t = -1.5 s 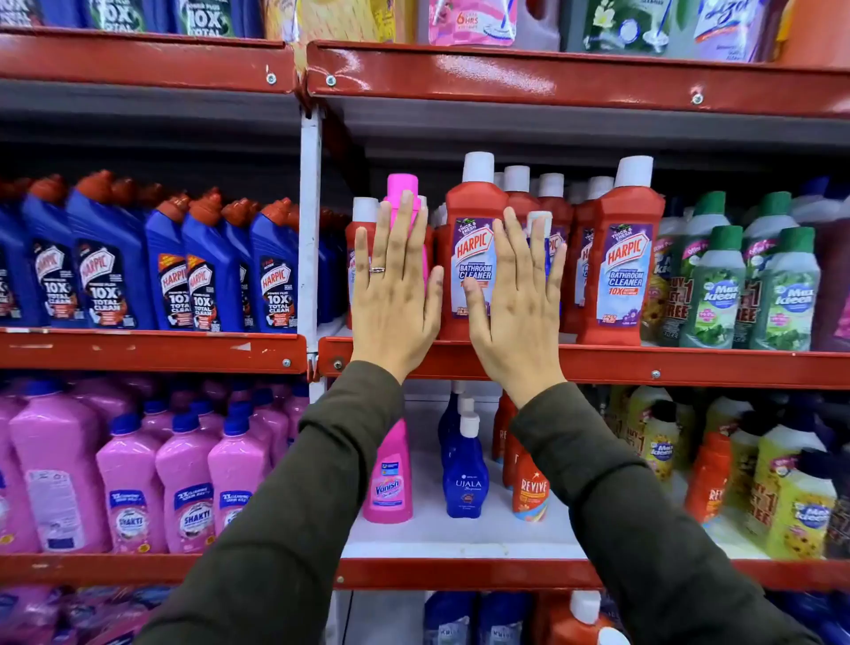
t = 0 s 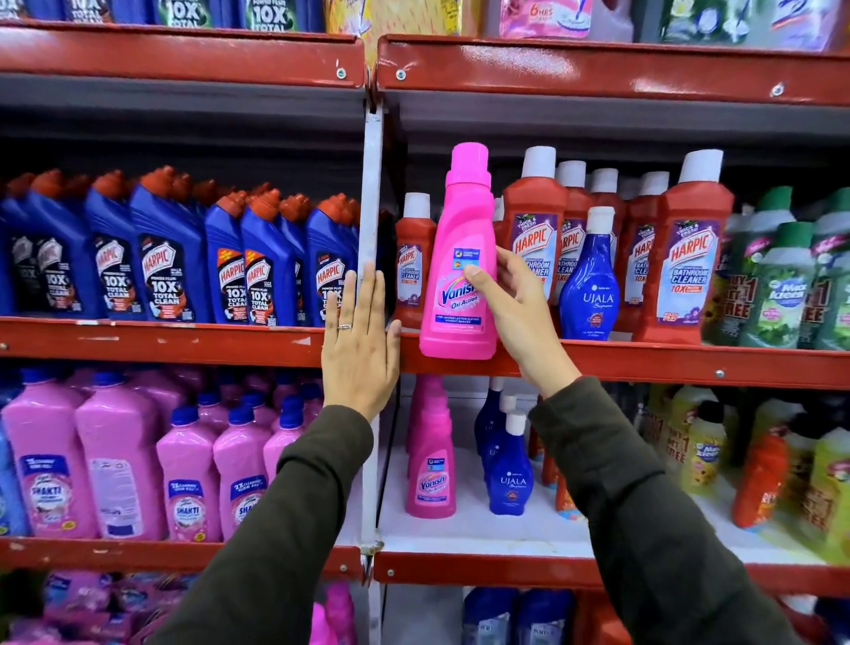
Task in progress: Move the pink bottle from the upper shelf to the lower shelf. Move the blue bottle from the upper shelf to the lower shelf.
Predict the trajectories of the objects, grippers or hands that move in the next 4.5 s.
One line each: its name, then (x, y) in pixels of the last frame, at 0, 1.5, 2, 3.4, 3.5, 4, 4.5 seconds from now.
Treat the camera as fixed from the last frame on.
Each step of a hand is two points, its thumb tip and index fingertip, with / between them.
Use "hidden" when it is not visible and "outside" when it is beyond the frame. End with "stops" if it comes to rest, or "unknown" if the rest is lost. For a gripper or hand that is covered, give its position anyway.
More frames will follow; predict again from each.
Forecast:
pink Vanish bottle: (461, 259) (434, 479) (460, 472) stops
blue Ujala bottle: (591, 283) (591, 283) (591, 283) (594, 276) (600, 268) (591, 323) (531, 463)
left hand: (391, 319)/(372, 274) (397, 510)/(376, 467) (407, 504)/(384, 461) (506, 325)/(491, 277) (506, 325)/(492, 277) (498, 347)/(479, 298) (461, 466)/(441, 420)
right hand: (469, 270)/(478, 252) (437, 498)/(452, 468) (465, 488)/(480, 456) (608, 284)/(608, 265) (617, 274)/(617, 255) (605, 327)/(602, 300) (544, 475)/(544, 441)

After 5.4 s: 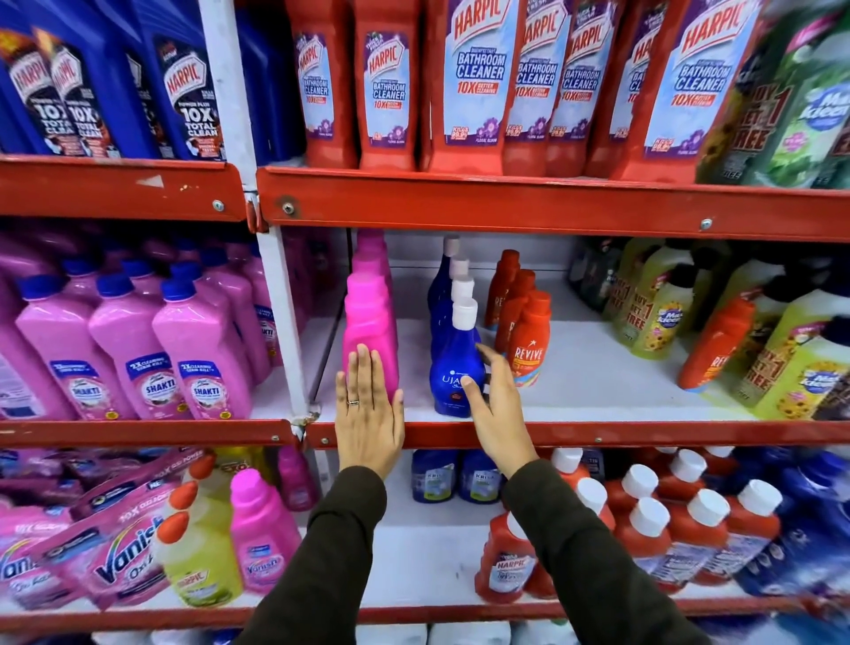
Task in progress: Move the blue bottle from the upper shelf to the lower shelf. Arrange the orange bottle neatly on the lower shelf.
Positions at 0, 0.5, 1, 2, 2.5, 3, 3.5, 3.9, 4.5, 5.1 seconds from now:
blue Ujala bottle: (457, 367) (471, 356) (471, 356) (471, 356) (471, 356) (471, 356) (471, 356) (471, 356) (471, 356) (461, 366)
orange Revive bottle: (716, 344) (716, 344) (716, 344) (645, 347) (544, 367) stops
left hand: (391, 387)/(361, 348) (446, 386)/(425, 339) (476, 387)/(455, 344) (475, 389)/(455, 344) (477, 392)/(461, 346) (497, 406)/(487, 354) (544, 361)/(522, 364) (535, 361)/(522, 361) (531, 390)/(512, 355) (441, 362)/(439, 365)
right hand: (466, 379)/(476, 346) (495, 371)/(506, 342) (687, 332)/(726, 322) (636, 326)/(663, 316) (531, 345)/(563, 333) (536, 348)/(564, 332) (567, 370)/(545, 361) (569, 373)/(546, 366) (578, 374)/(574, 353) (499, 372)/(473, 364)

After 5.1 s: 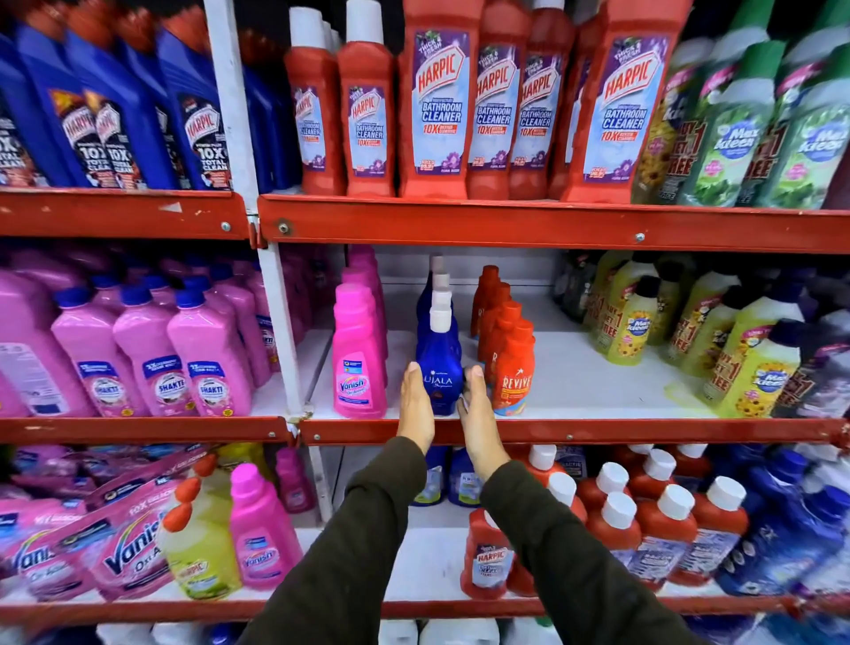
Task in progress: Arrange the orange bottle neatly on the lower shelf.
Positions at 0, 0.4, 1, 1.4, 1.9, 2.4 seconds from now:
left hand: (421, 363)/(424, 369) (422, 368)/(416, 362) (365, 388)/(367, 362) (329, 364)/(361, 370) (331, 366)/(354, 369) (364, 296)/(355, 256)
right hand: (471, 371)/(449, 365) (468, 373)/(452, 369) (444, 391)/(430, 375) (383, 375)/(364, 376) (378, 378)/(367, 375) (437, 249)/(433, 226)

